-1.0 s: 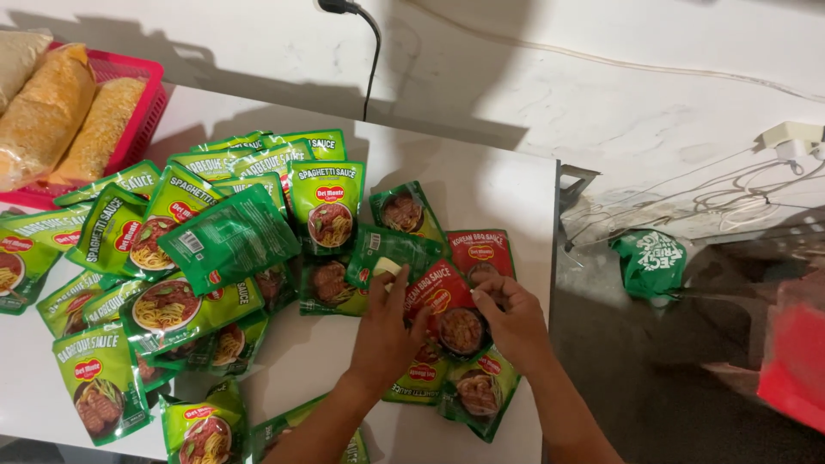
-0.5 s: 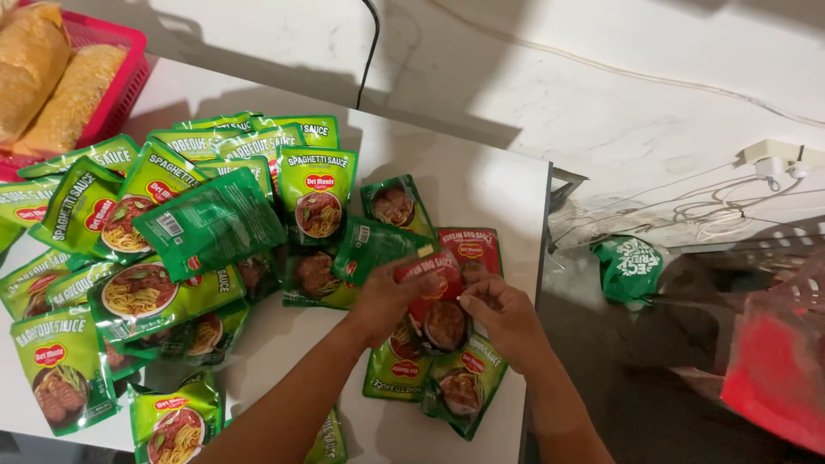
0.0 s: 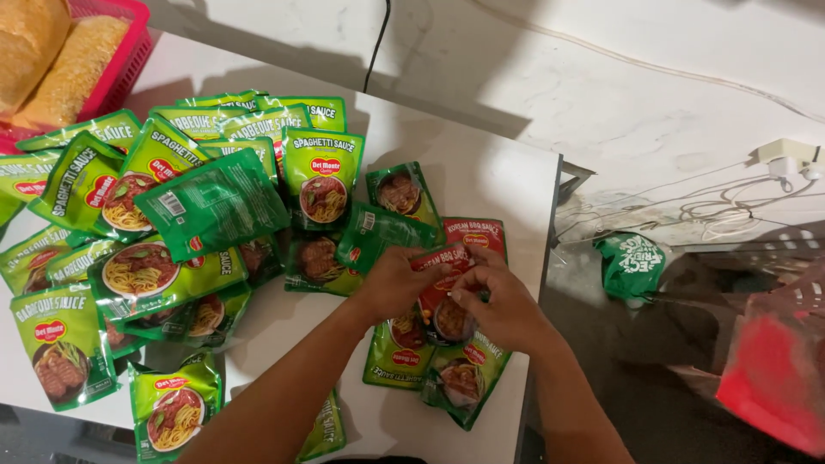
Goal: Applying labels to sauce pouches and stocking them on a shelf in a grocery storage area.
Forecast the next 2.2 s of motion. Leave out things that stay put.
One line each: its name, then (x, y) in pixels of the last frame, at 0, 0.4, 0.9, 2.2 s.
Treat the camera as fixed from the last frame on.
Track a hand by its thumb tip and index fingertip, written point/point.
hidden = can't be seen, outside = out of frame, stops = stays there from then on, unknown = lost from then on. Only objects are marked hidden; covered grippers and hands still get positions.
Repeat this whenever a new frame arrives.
left hand: (447, 270)/(447, 270) (451, 271)/(449, 270) (448, 272)/(448, 266) (442, 276)/(447, 286)
right hand: (457, 294)/(462, 295) (459, 298)/(465, 300) (462, 295)/(475, 294) (486, 266)/(473, 261)

